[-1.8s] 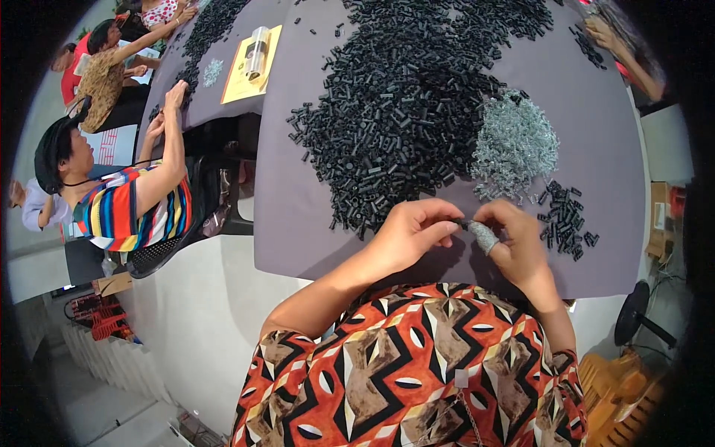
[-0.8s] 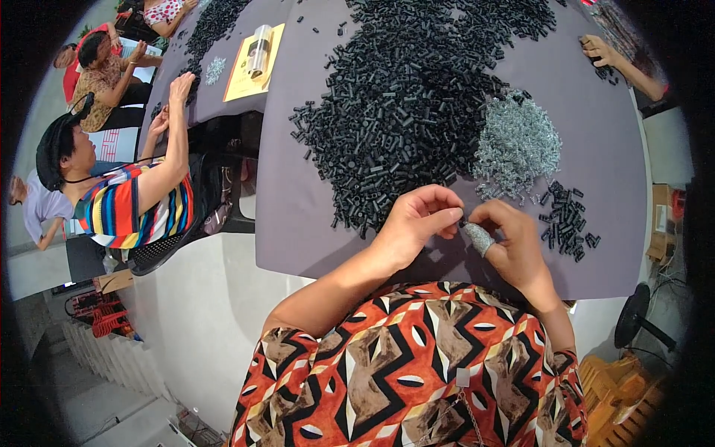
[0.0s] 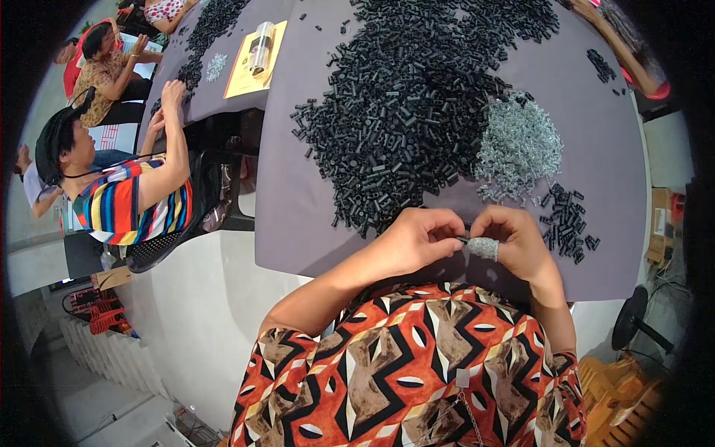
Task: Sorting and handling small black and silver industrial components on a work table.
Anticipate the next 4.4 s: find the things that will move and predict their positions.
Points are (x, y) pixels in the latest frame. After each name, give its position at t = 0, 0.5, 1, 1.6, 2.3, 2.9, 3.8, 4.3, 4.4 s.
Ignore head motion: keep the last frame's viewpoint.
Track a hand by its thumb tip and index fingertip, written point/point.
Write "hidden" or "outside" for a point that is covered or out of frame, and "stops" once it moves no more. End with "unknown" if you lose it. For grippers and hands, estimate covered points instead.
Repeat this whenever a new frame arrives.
small black plastic tube: (464, 238) (436, 211) (455, 221) (464, 224) (464, 214) (470, 210) hidden hidden hidden
left hand: (457, 246)/(460, 239) (435, 219)/(438, 212) (452, 229)/(457, 220) (458, 228)/(463, 218) (462, 223)/(464, 217) (464, 210)/(470, 210) (463, 204)/(463, 188) (446, 190)/(451, 184) (450, 194)/(453, 187)
right hand: (473, 247)/(475, 237) (475, 233)/(476, 219) (479, 230)/(470, 211) (474, 231)/(473, 212) (476, 224)/(473, 212) (468, 229)/(471, 188) (520, 211)/(521, 179) (525, 225)/(523, 204) (515, 225)/(512, 205)

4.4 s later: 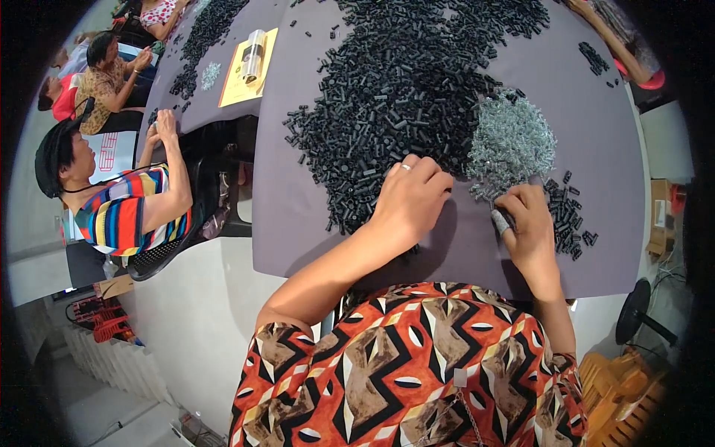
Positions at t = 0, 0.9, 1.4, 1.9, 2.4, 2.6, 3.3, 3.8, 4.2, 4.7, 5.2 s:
small black plastic tube: hidden (455, 218) (456, 209) (448, 231) (433, 223) (429, 221) (420, 226) (424, 213) (438, 215) (454, 219) (458, 238)
left hand: (443, 195)/(445, 187) (451, 224)/(460, 207) (447, 204)/(450, 197) (445, 235)/(451, 229) (428, 229)/(433, 225) (422, 225)/(428, 218) (414, 229)/(420, 224) (416, 216)/(422, 209) (434, 219)/(440, 214) (451, 224)/(456, 219) (449, 233)/(453, 240)
right hand: (510, 223)/(506, 203) (475, 232)/(472, 216) (475, 226)/(474, 209) (467, 239)/(461, 224) (462, 213)/(448, 193) (440, 191)/(435, 184) (466, 210)/(456, 183) (443, 220)/(440, 213) (470, 222)/(468, 209) (467, 219)/(466, 210) (485, 240)/(469, 229)

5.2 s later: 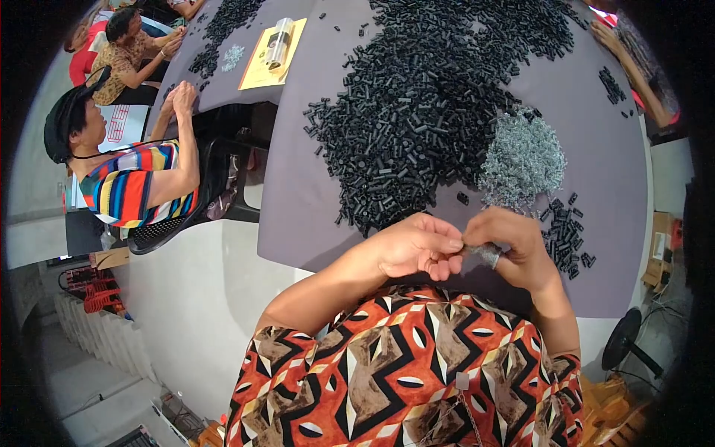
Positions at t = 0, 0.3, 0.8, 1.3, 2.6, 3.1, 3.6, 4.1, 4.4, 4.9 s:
small black plastic tube: (465, 245) (472, 221) (473, 228) hidden hidden hidden hidden hidden hidden hidden
small black plastic tube: (463, 198) (463, 198) (463, 198) (463, 198) (434, 208) (444, 218) (459, 224) (456, 233) (416, 189) (409, 191)
left hand: (456, 239)/(459, 246) (466, 224)/(469, 228) (467, 232)/(473, 234) (462, 234)/(473, 234) (430, 212)/(437, 203) (440, 222)/(447, 215) (452, 229)/(460, 223) (449, 232)/(457, 231) (412, 193)/(421, 193) (407, 196)/(412, 192)
right hand: (490, 249)/(476, 237) (480, 241)/(477, 199) (470, 242)/(471, 208) (465, 246)/(463, 219) (518, 220)/(516, 201) (511, 238)/(508, 223) (473, 230)/(473, 219) (469, 245)/(462, 227) (466, 225)/(457, 203) (459, 219)/(449, 205)

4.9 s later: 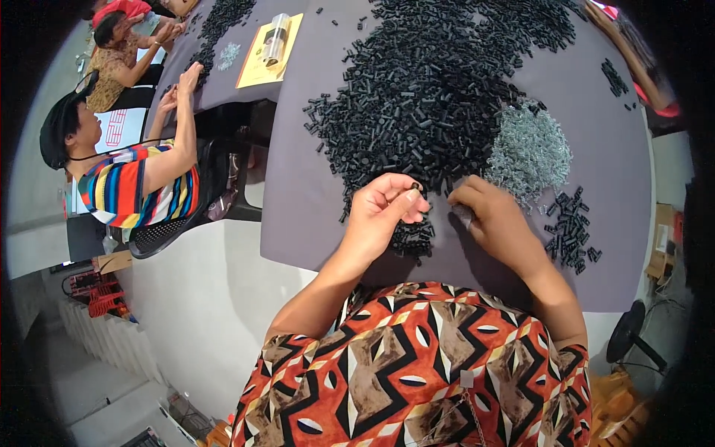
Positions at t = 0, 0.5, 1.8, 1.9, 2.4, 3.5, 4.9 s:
small black plastic tube: (416, 187) (424, 193) (466, 222) (465, 221) (467, 222) (471, 220) (477, 214)
left hand: (413, 192)/(418, 188) (419, 197)/(424, 191) (462, 228)/(468, 224) (462, 228)/(468, 224) (462, 228)/(467, 225) (468, 224)/(470, 222) (471, 219)/(474, 217)
right hand: (467, 215)/(456, 201) (487, 220)/(480, 200) (476, 220)/(475, 216) (474, 222)/(470, 215) (477, 224)/(472, 216) (486, 226)/(482, 216) (470, 233)/(474, 202)

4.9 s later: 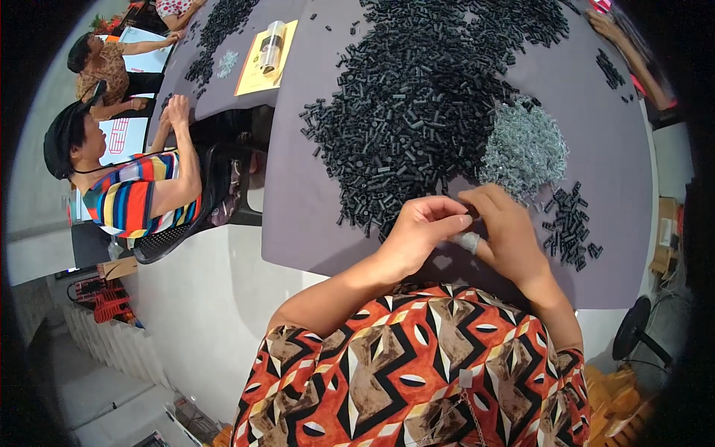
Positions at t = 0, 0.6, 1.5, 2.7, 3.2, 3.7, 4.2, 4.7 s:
small black plastic tube: hidden hidden hidden (453, 214) (462, 220) (467, 216) (466, 220) (469, 206)
left hand: (464, 218)/(468, 216) (463, 224)/(476, 230) (433, 192)/(446, 181) (449, 218)/(456, 212) (458, 225)/(462, 221) (460, 222)/(465, 218) (461, 225)/(466, 222) (459, 207)/(466, 195)
right hand: (465, 232)/(467, 201) (459, 239)/(468, 215) (564, 214)/(569, 189) (497, 224)/(496, 207) (472, 227)/(474, 218) (472, 223)/(476, 215) (473, 226)/(475, 218) (479, 218)/(481, 210)

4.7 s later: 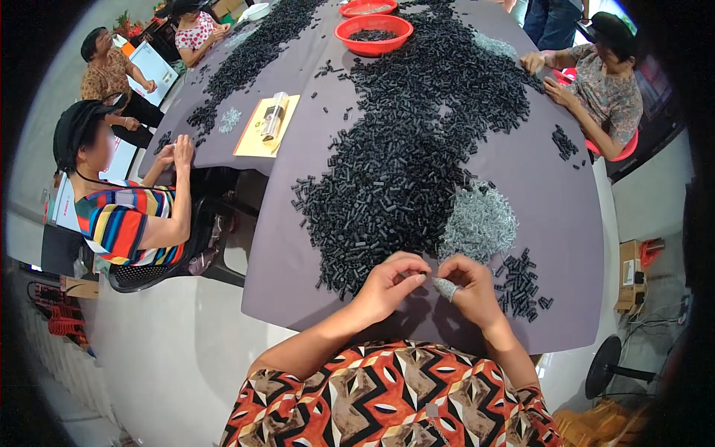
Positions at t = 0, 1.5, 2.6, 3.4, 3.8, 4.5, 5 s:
small black plastic tube: (429, 275) (420, 284) (402, 276) (425, 289) (429, 285) (434, 284) hidden
left hand: (421, 276)/(427, 266) (418, 289)/(423, 288) (399, 281)/(404, 274) (420, 293)/(424, 295) (422, 289)/(426, 290) (427, 286)/(432, 285) (427, 288)/(435, 291)
right hand: (438, 284)/(440, 278) (429, 293)/(424, 283) (427, 282)/(426, 272) (448, 302)/(433, 290) (437, 299)/(431, 275) (424, 296)/(430, 272) (425, 300)/(431, 285)

